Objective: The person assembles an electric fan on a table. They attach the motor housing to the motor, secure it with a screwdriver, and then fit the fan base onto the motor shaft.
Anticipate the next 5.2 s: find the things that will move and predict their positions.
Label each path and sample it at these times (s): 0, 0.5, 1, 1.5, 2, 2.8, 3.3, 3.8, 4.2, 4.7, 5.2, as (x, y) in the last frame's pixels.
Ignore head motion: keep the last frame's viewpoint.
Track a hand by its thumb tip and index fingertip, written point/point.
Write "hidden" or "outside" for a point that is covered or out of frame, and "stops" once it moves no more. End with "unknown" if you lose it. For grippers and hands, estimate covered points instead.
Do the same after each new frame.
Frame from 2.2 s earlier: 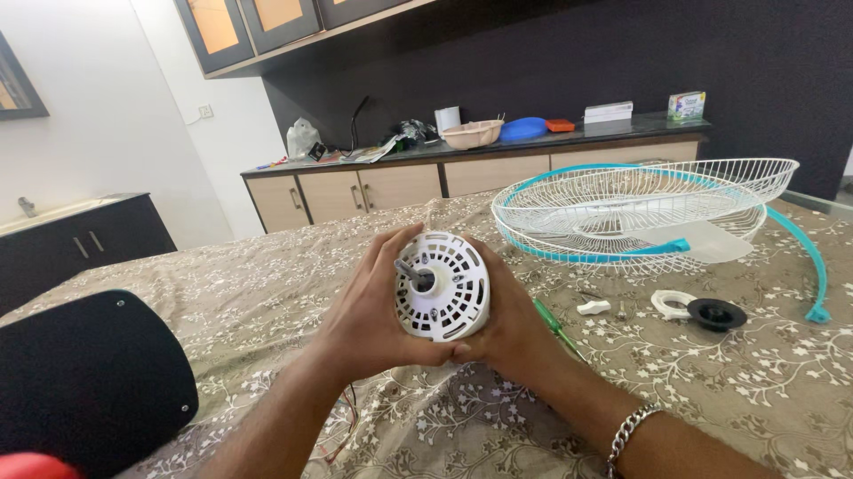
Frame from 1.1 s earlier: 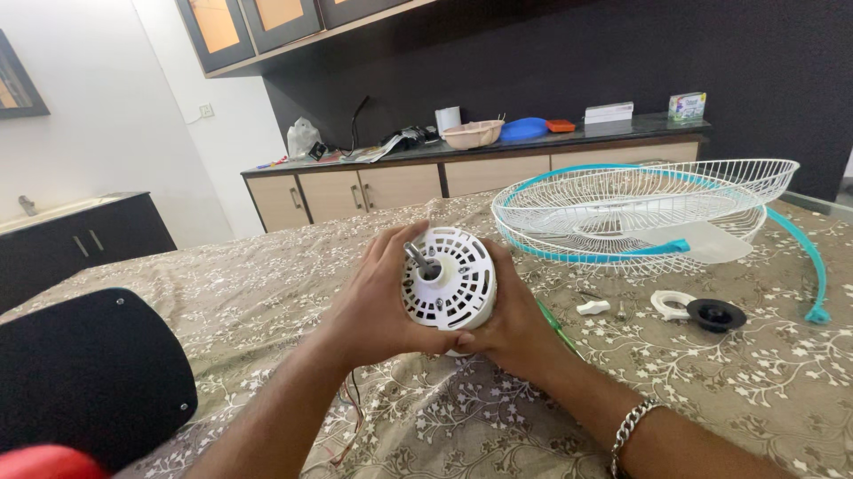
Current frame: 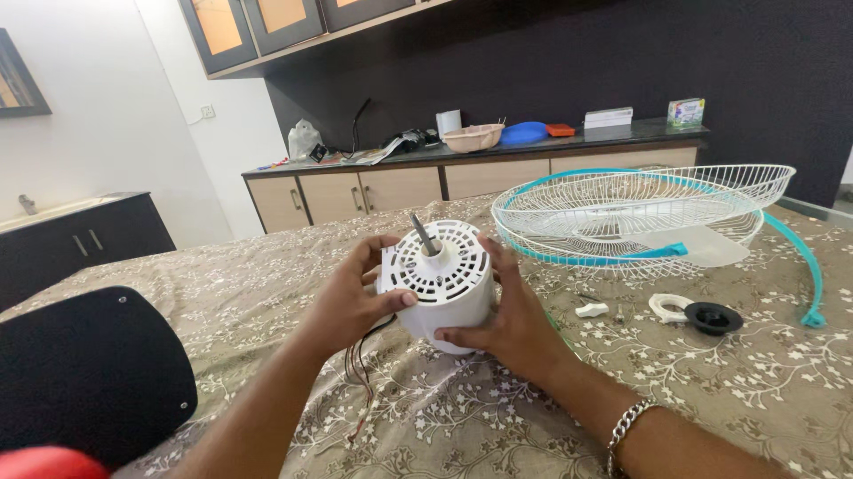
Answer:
white fan motor with housing: (440, 286) (416, 257) (440, 304) (441, 299) (435, 266) (436, 293) (431, 298) (418, 289) (410, 284) (402, 280) (409, 295)
green screwdriver: (559, 331) (559, 331) (559, 331) (559, 331) (559, 331) (559, 331) (559, 331) (559, 331) (534, 307) hidden (379, 264)
left hand: (417, 295)/(401, 248) (379, 222)/(371, 203) (417, 285)/(393, 247) (444, 303)/(418, 236) (451, 326)/(411, 226) (439, 357)/(386, 258) (421, 349)/(370, 284) (412, 341)/(355, 282) (410, 334)/(359, 270) (394, 322)/(350, 271) (399, 331)/(365, 272)
right hand: (442, 340)/(486, 236) (408, 293)/(469, 180) (437, 341)/(485, 237) (441, 354)/(488, 252) (449, 344)/(502, 244) (451, 344)/(473, 283) (452, 346)/(469, 291) (509, 316)/(542, 280) (530, 305)/(540, 318) (468, 290)/(472, 271) (383, 240)/(408, 231)

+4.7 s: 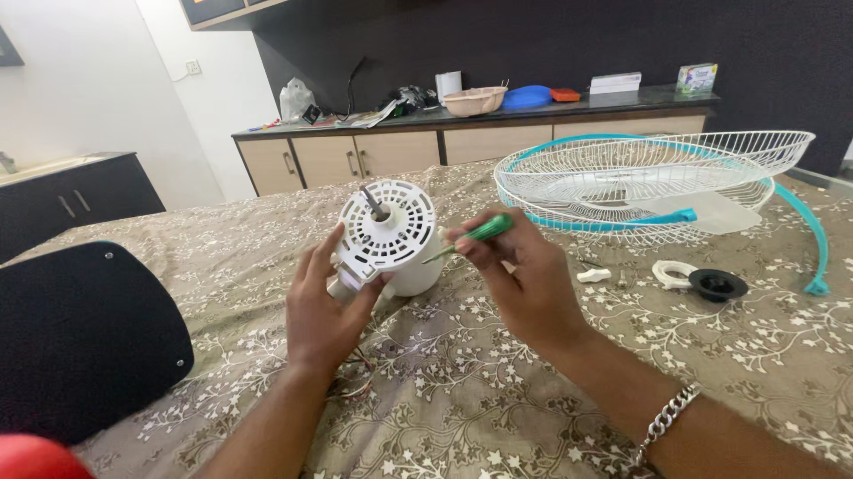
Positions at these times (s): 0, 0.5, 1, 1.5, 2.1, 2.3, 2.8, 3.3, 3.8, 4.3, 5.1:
white fan motor with housing: (395, 239) (402, 255) stops
green screwdriver: hidden (374, 184) (367, 205) (372, 216) (382, 223) (379, 225) (369, 218) (369, 213) (364, 222) (360, 224) (358, 226)
left hand: (386, 282)/(341, 228) (391, 291)/(357, 229) (397, 295)/(362, 231) stops
right hand: (465, 247)/(469, 229) (377, 191)/(404, 184) (377, 211)/(401, 205) (372, 221)/(351, 178) (376, 226)/(365, 168) (371, 232)/(353, 193) (362, 222)/(339, 171) (381, 209)/(368, 154) (386, 218)/(363, 175) (383, 218)/(354, 186) (387, 225)/(356, 191)

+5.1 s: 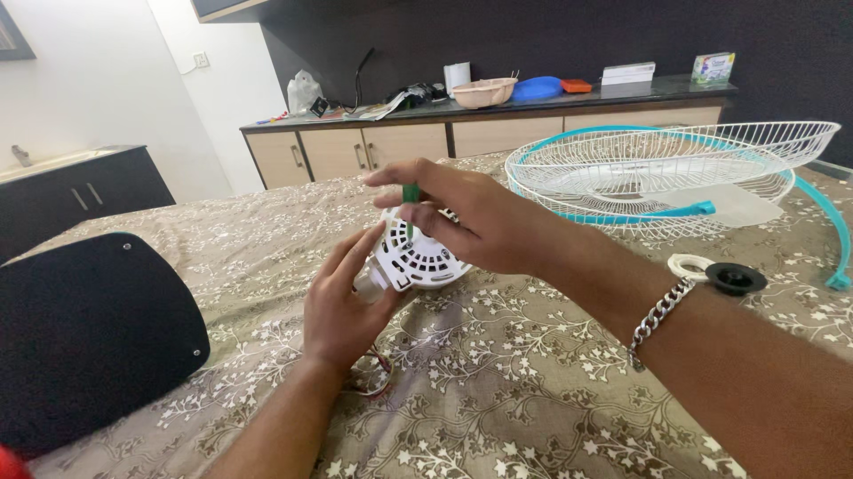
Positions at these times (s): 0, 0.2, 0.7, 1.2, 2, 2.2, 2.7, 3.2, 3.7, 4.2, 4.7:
white fan motor with housing: (421, 250) (418, 249) (417, 249) (414, 248) (410, 257) (404, 268) (392, 254) (398, 269) (396, 271) (426, 240) (443, 222)
green screwdriver: (411, 208) (403, 212) (402, 212) (404, 206) (393, 215) (383, 235) hidden hidden hidden (525, 149) (562, 215)
left hand: (411, 289)/(381, 224) (406, 285)/(374, 221) (407, 282)/(372, 223) (408, 284)/(374, 222) (382, 285)/(371, 223) (385, 280)/(368, 225) (386, 283)/(378, 234) (389, 283)/(373, 226) (393, 281)/(377, 228) (399, 283)/(379, 219) (411, 254)/(397, 196)
right hand: (409, 214)/(377, 179) (406, 215)/(362, 182) (385, 220)/(354, 183) (399, 215)/(360, 176) (378, 223)/(346, 192) (372, 254)/(342, 231) (348, 252)/(312, 211) (376, 240)/(335, 203) (363, 253)/(341, 235) (534, 107)/(541, 106) (555, 216)/(543, 219)

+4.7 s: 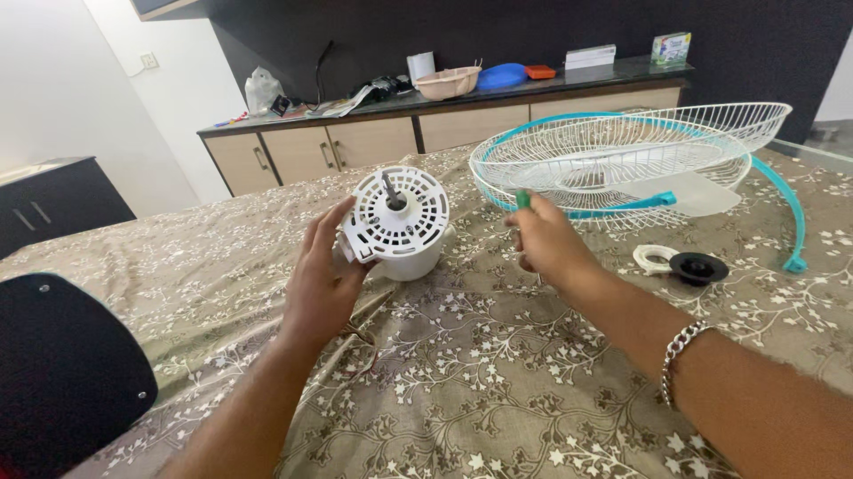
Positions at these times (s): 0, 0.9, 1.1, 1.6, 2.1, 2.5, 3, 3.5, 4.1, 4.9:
white fan motor with housing: (400, 225) (394, 223) (391, 218) (400, 225) (414, 231) (409, 240) (435, 249) (432, 255) (414, 255) (415, 249)
green screwdriver: (524, 206) (513, 259) (507, 262) (504, 231) (498, 222) (537, 280) (536, 274) (534, 267) (534, 267) hidden
left hand: (369, 261)/(348, 201) (374, 272)/(343, 214) (364, 271)/(340, 211) (365, 271)/(347, 210) (387, 274)/(362, 213) (381, 285)/(356, 228) (394, 305)/(402, 254) (395, 312)/(378, 234) (376, 330)/(357, 270) (376, 307)/(365, 298)
right hand: (517, 208)/(505, 211) (503, 267)/(497, 249) (502, 269)/(496, 236) (492, 238)/(500, 224) (487, 228)/(487, 183) (523, 290)/(518, 284) (473, 286)/(492, 242) (465, 305)/(455, 315) (477, 290)/(462, 301) (478, 268)/(468, 259)

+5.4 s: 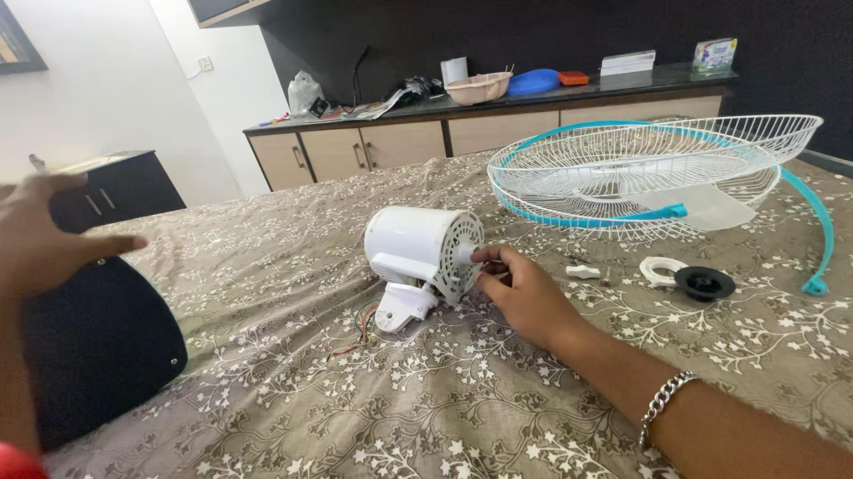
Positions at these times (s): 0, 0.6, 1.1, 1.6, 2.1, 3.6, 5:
white fan motor with housing: (421, 253) (422, 253) (420, 252) (423, 253) (420, 251) (430, 260) (356, 223)
turquoise fan base with black underside: (96, 343) (174, 256) (274, 265) (240, 301) (252, 235) (573, 107) (539, 123)
left hand: (141, 245)/(69, 194) (141, 278)/(134, 241) (224, 300)/(226, 271) (160, 289)/(188, 256) (205, 262)/(193, 214) (442, 306)/(476, 207) (358, 241)/(289, 203)
right hand: (478, 277)/(473, 263) (476, 278)/(473, 268) (475, 279)/(494, 249) (476, 280)/(493, 251) (482, 266)/(510, 234) (624, 178)/(583, 192) (614, 189)/(568, 204)

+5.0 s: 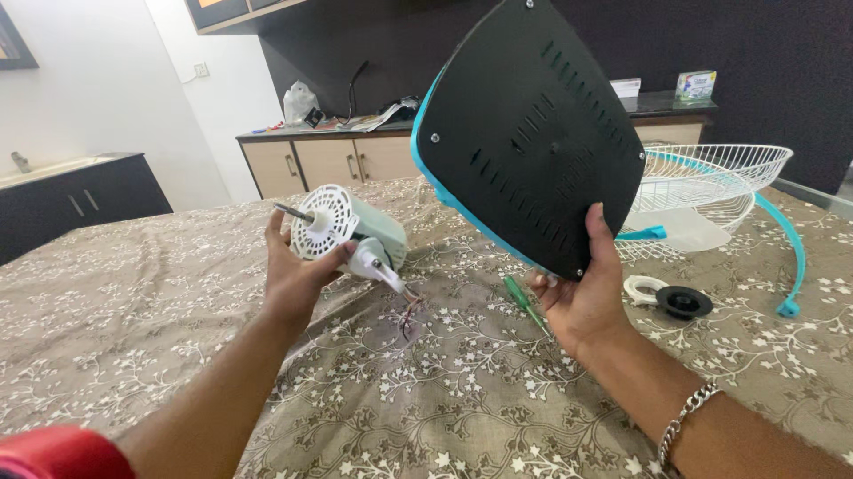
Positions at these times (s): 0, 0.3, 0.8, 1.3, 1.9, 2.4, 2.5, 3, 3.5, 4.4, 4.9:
white fan motor with housing: (349, 233) (346, 250) (348, 261) (341, 261) (324, 260) (324, 260) (324, 260) (324, 260) (324, 260) (304, 260) (303, 257)
turquoise fan base with black underside: (530, 144) (513, 153) (497, 164) (421, 236) (364, 303) (388, 287) (394, 286) (238, 223) (139, 292) (175, 300) (175, 299)
left hand: (350, 251)/(282, 211) (337, 282)/(264, 216) (344, 312)/(285, 237) (296, 323)/(276, 275) (158, 272)/(285, 242) (308, 351)/(346, 212) (363, 376)/(411, 243) (90, 208)/(169, 183) (109, 306)/(177, 273) (132, 309)/(191, 293) (123, 319)/(187, 287)
right hand: (601, 210)/(556, 222) (587, 213)/(548, 230) (568, 218)/(533, 235) (493, 274)/(517, 230) (430, 362)/(444, 284) (435, 350)/(451, 272) (432, 353)/(446, 273) (453, 276)/(453, 268) (389, 254)/(399, 242) (302, 314)/(269, 276) (313, 289)/(294, 279)

